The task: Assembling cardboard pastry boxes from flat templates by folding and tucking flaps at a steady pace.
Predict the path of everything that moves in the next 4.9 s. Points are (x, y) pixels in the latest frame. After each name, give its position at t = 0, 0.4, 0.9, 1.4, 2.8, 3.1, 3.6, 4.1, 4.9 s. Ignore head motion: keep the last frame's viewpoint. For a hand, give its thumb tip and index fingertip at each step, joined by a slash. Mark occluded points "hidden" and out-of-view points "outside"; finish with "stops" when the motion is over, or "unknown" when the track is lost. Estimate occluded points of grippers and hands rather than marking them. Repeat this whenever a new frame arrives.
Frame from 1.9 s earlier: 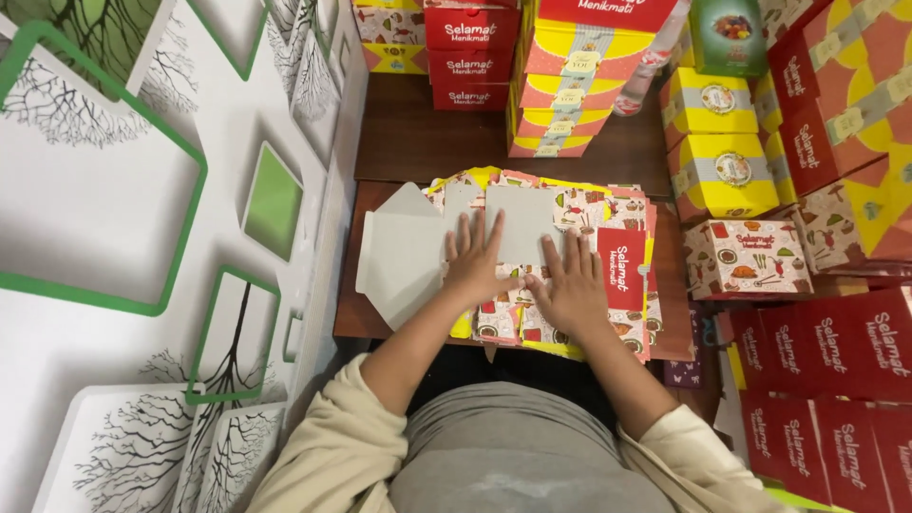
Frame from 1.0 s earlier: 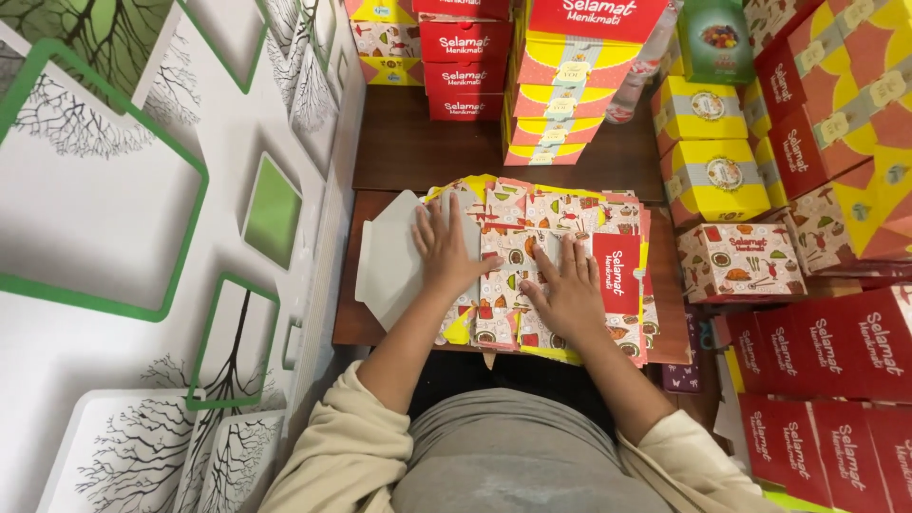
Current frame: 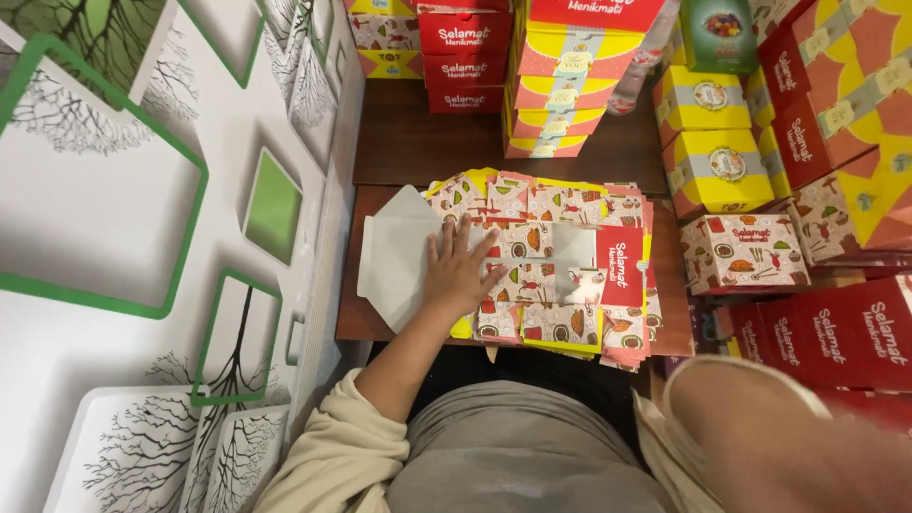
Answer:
left hand: (506, 264)/(494, 234) (503, 265)/(493, 234) (503, 265)/(493, 233) (491, 264)/(490, 232) (453, 325)/(466, 243) (445, 275)/(448, 227) (487, 287)/(500, 256) (523, 269)/(496, 217) (493, 270)/(497, 221)
right hand: (607, 283)/(641, 234) (588, 292)/(613, 259) (551, 303)/(562, 286) (488, 251)/(488, 220) (518, 262)/(523, 228) (516, 262)/(522, 228) (652, 271)/(646, 249) (597, 275)/(597, 269) (541, 274)/(550, 271)

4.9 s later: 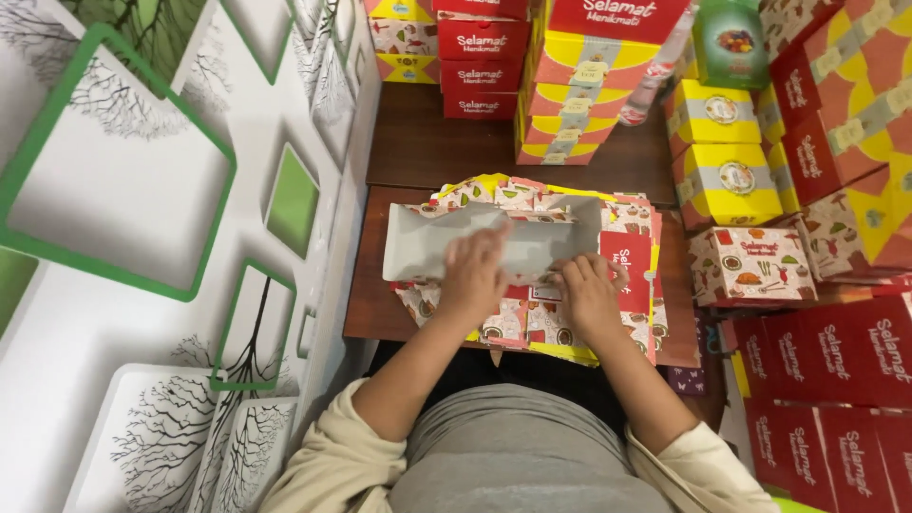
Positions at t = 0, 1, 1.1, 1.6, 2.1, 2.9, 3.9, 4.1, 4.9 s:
food-patterned pastry box with red sides, folded from a template: (513, 245) (516, 240) (517, 240) (522, 236) (526, 223) (500, 268) (549, 231) (542, 232) (526, 230)
left hand: (502, 271)/(507, 222) (519, 271)/(520, 270) (522, 272)/(524, 271) (540, 280)/(545, 279) (490, 239)/(485, 238) (465, 227)/(495, 208) (523, 252)/(528, 251) (505, 266)/(516, 251) (511, 261)/(517, 254)
right hand: (548, 276)/(558, 273) (551, 265)/(557, 276) (549, 265)/(555, 276) (558, 272)/(561, 250) (600, 265)/(593, 243) (573, 287)/(561, 265) (579, 262)/(581, 261) (573, 261)/(574, 260) (534, 272)/(535, 273)

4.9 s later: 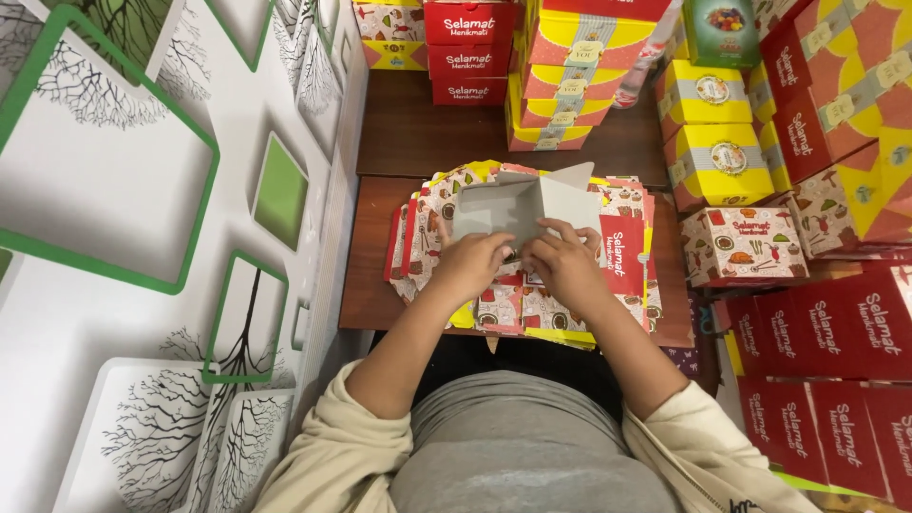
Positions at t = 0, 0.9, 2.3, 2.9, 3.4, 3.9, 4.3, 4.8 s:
left hand: (505, 249)/(511, 242) (490, 264)/(489, 260) (468, 228)/(468, 199) (475, 213)/(470, 195) (470, 221)/(479, 189) (502, 246)/(489, 195) (487, 236)/(488, 188) (485, 233)/(482, 216)
right hand: (529, 259)/(530, 260) (526, 255)/(529, 258) (544, 261)/(538, 264) (559, 254)/(557, 249) (555, 254)/(549, 247) stops

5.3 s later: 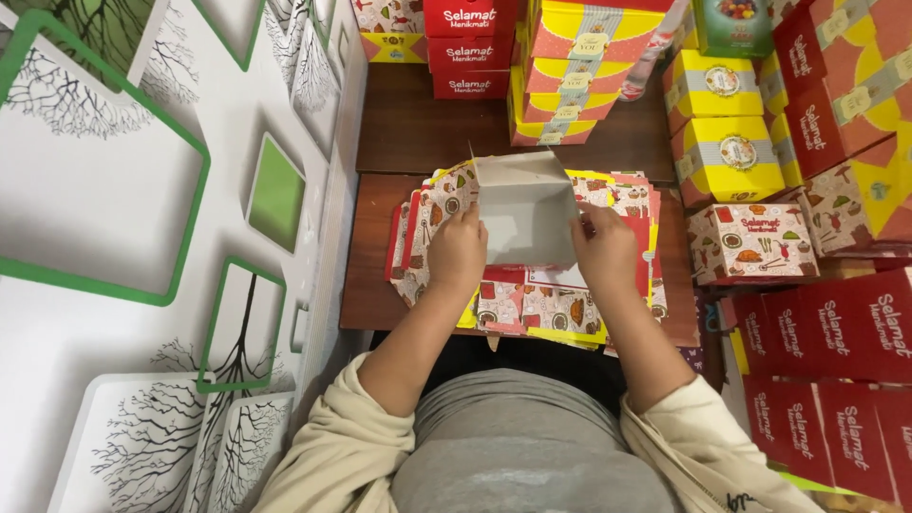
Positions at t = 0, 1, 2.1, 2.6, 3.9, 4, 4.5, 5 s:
food-patterned pastry box with red sides, folded from a template: (526, 217) (527, 216) (531, 236) (524, 240) (525, 233) stops
left hand: (479, 227)/(475, 209) (496, 181)/(466, 162) (476, 251)/(492, 214) (479, 256)/(488, 214) (478, 264)/(489, 261) (481, 264)/(490, 261) (477, 261)/(487, 255) (478, 263)/(482, 258)
right hand: (573, 224)/(579, 206) (554, 167)/(582, 146) (575, 255)/(578, 217) (565, 281)/(565, 223) (566, 268)/(565, 263) (567, 268)/(567, 262) (561, 275)/(567, 260) (564, 268)/(566, 266)

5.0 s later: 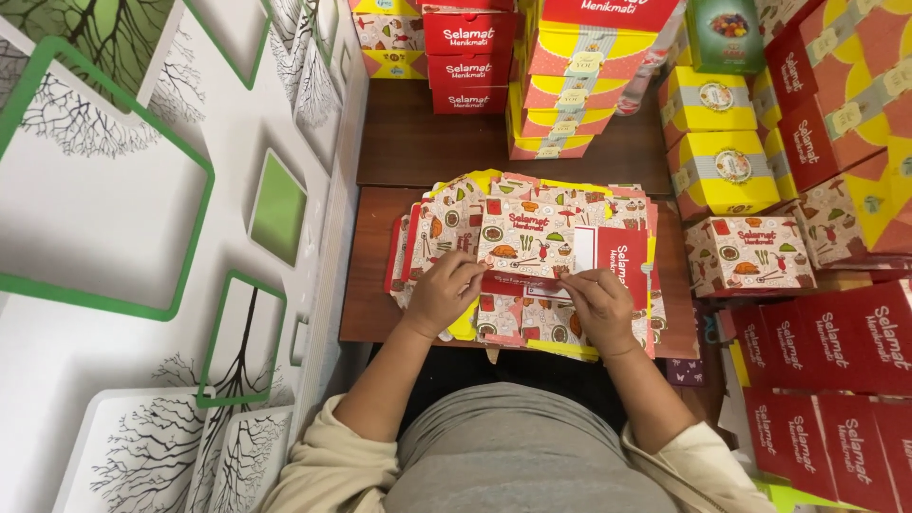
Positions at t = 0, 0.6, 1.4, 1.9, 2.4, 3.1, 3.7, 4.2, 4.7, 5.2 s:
food-patterned pastry box with red sides, folded from a template: (524, 242) (529, 213) (526, 184) (526, 183) (523, 175) (525, 180) (579, 78) outside outside outside
assembled food-patterned box with red Selamat front: (608, 13) (608, 13) outside hidden hidden outside outside hidden hidden hidden
flat food-patterned box template with grey back: (534, 294) (534, 294) (534, 294) (534, 294) (534, 294) (534, 294) (534, 294) (534, 294) (534, 294) (536, 238)
left hand: (478, 275)/(482, 270) (481, 254)/(486, 243) (477, 241)/(486, 213) (477, 242)/(485, 216) (477, 241)/(485, 213) (475, 246)/(486, 216) (472, 243)/(471, 206) (473, 244)/(480, 220) (476, 241)/(480, 224) (448, 243)/(409, 210)
right hand: (564, 279)/(565, 277) (569, 253)/(564, 253) outside unknown

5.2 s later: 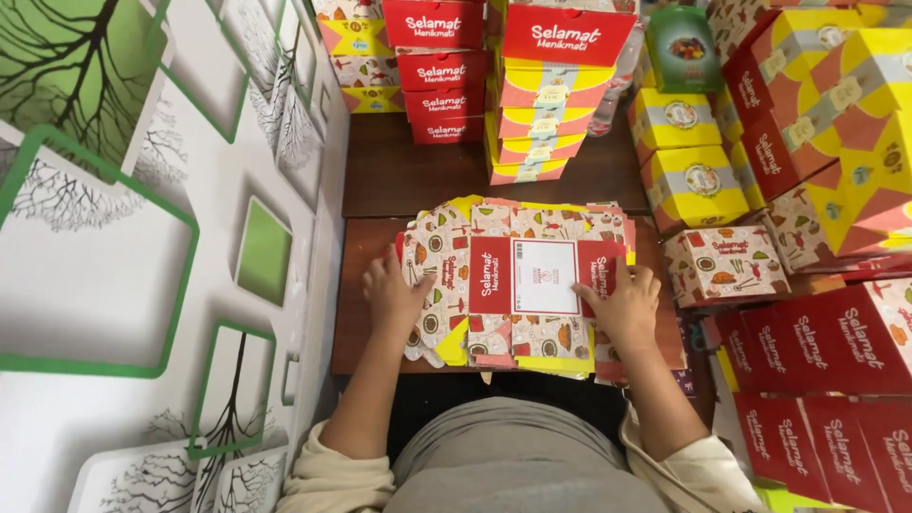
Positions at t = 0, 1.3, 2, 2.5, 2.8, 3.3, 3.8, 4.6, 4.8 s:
flat food-patterned box template with grey back: (513, 276) (506, 287) (526, 273) (510, 276) (518, 271) (488, 276) (505, 269) (449, 267) (443, 266)
left hand: (434, 277)/(394, 248) (444, 291)/(418, 277) (407, 265)/(397, 269) (398, 266)/(399, 261) (446, 279)/(445, 261) (453, 278)/(441, 267) (494, 307)/(490, 269) (468, 292)/(442, 249) (449, 291)/(446, 250)
right hand: (575, 288)/(617, 261) (573, 294)/(608, 262) (661, 267)/(659, 259) (613, 280)/(616, 262) (604, 278)/(608, 252) (531, 289)/(535, 261) (610, 276)/(616, 250) (475, 293)/(472, 264) (466, 304)/(464, 281)

